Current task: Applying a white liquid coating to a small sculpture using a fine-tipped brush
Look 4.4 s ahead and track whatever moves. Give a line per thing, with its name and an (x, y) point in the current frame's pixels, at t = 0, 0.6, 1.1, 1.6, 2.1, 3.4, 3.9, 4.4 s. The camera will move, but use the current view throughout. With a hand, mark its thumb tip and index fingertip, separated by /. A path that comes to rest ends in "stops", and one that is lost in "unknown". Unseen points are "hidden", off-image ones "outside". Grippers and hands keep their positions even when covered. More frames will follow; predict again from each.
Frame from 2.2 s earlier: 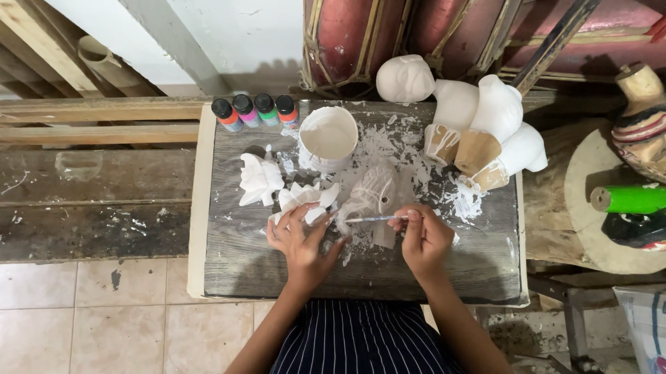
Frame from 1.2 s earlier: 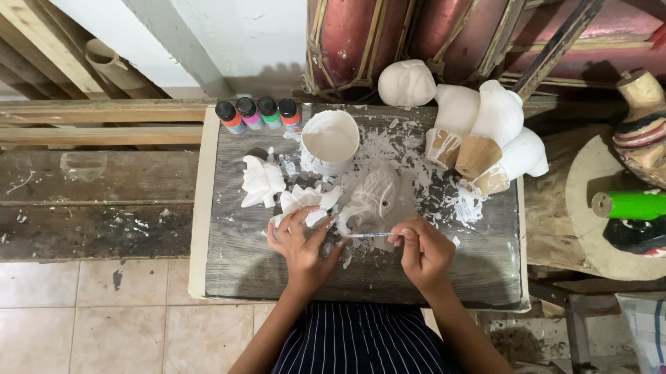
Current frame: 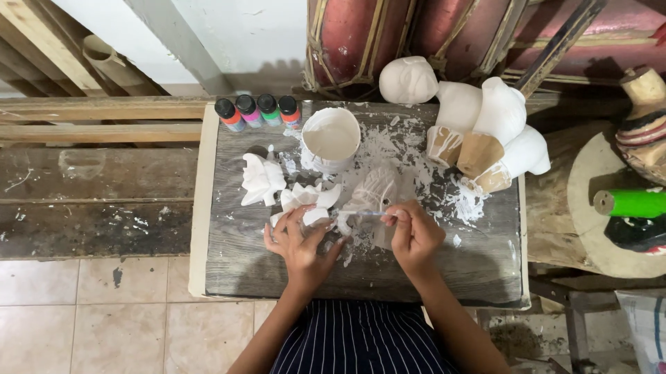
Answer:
fine-tipped paintbrush: (379, 213) (403, 209) (407, 210) (406, 216) (406, 219) (425, 221) (422, 207) (360, 131)
right hand: (401, 207)/(388, 214) (417, 202)/(402, 211) (425, 204)/(408, 211) (417, 208)/(401, 216) (432, 215)/(416, 221) (451, 219)/(432, 222) (449, 202)/(431, 206) (361, 124)/(354, 130)

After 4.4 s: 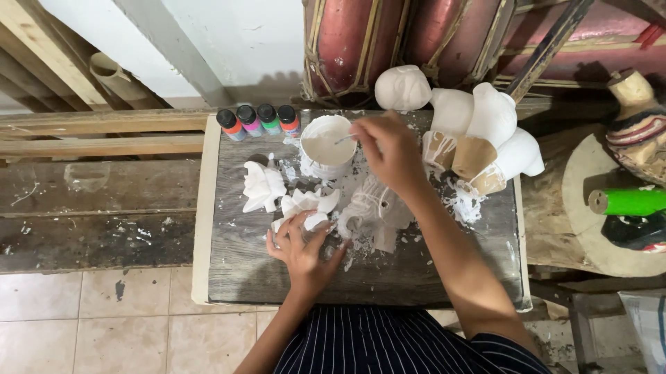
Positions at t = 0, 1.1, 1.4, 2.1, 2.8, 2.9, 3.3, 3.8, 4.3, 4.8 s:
fine-tipped paintbrush: (356, 135) (413, 219) (413, 217) (409, 227) (420, 220) (421, 221) (422, 220) (418, 218) (425, 206) (423, 202)
right hand: (357, 129)/(351, 134) (455, 209)/(433, 216) (450, 210)/(430, 216) (446, 222)/(427, 226) (455, 216)/(435, 221) (459, 215)/(436, 221) (453, 215)/(435, 222) (446, 211)/(428, 218) (456, 198)/(436, 206) (456, 194)/(435, 202)

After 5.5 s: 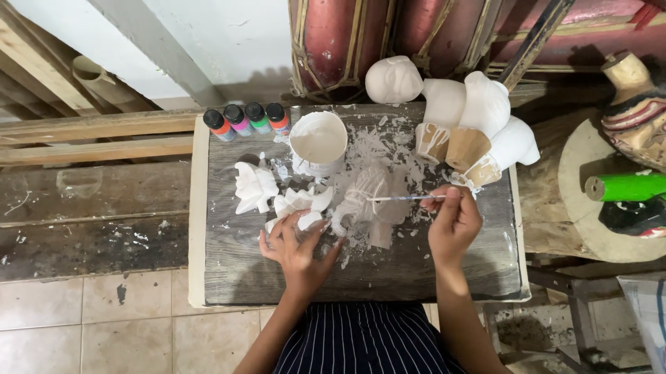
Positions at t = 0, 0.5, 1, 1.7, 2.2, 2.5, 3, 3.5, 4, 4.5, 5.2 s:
fine-tipped paintbrush: (418, 197) (419, 193) (417, 190) (396, 214) (392, 223) (395, 216) (393, 223) (379, 222) (376, 229) (374, 232) (384, 207)
right hand: (453, 189)/(432, 198) (456, 185)/(434, 194) (448, 179)/(427, 188) (419, 202)/(403, 214) (409, 216)/(397, 225) (419, 207)/(404, 216) (412, 215)/(398, 225) (390, 219)/(381, 227) (390, 219)/(379, 230) (380, 223)/(373, 235) (398, 201)/(385, 212)

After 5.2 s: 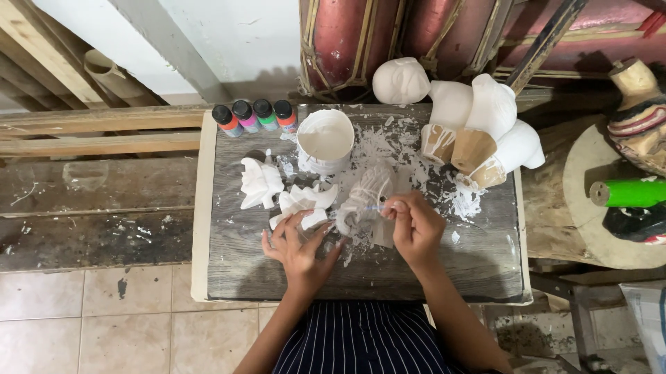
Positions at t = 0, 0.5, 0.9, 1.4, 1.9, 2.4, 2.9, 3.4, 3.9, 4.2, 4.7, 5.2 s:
fine-tipped paintbrush: (387, 207) (391, 199) (389, 195) (399, 196) (405, 191) (428, 183) (358, 129) (334, 140) (443, 179) (433, 201) stops
right hand: (401, 200)/(389, 212) (405, 192)/(391, 201) (400, 187)/(388, 200) (416, 186)/(403, 198) (423, 184)/(410, 192) (453, 176)/(434, 183) (366, 122)/(360, 126) (328, 134)/(335, 140) (489, 166)/(470, 170) (478, 187)/(452, 198) (464, 186)/(442, 200) (468, 187)/(446, 199)

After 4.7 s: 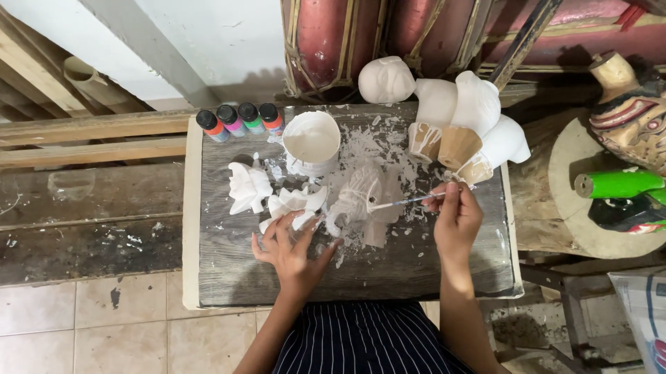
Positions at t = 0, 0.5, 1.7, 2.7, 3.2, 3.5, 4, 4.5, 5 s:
fine-tipped paintbrush: (419, 198) (422, 197) (428, 194) (422, 194) (420, 192) (422, 189) (427, 186) (423, 193) (419, 206)
right hand: (453, 183)/(432, 197) (457, 184)/(435, 197) (471, 185)/(447, 195) (456, 187)/(435, 195) (455, 183)/(433, 193) (460, 180)/(437, 189) (467, 183)/(443, 190) (464, 185)/(440, 194) (461, 196)/(439, 204)

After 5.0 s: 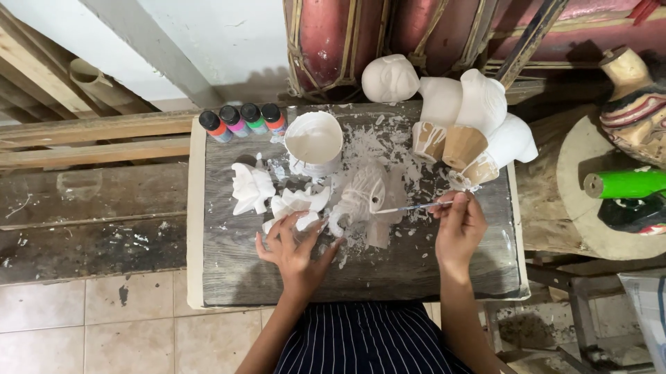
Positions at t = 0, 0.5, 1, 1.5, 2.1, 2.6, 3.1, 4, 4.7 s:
fine-tipped paintbrush: (423, 206) (417, 205) (416, 189) (420, 182) (420, 183) (422, 180) (407, 189) (414, 181) (400, 188)
right hand: (464, 195)/(442, 204) (451, 194)/(430, 204) (446, 175)/(426, 186) (459, 171)/(435, 182) (460, 173)/(436, 184) (463, 173)/(439, 180) (438, 174)/(418, 186) (447, 176)/(426, 181) (428, 178)/(411, 185)

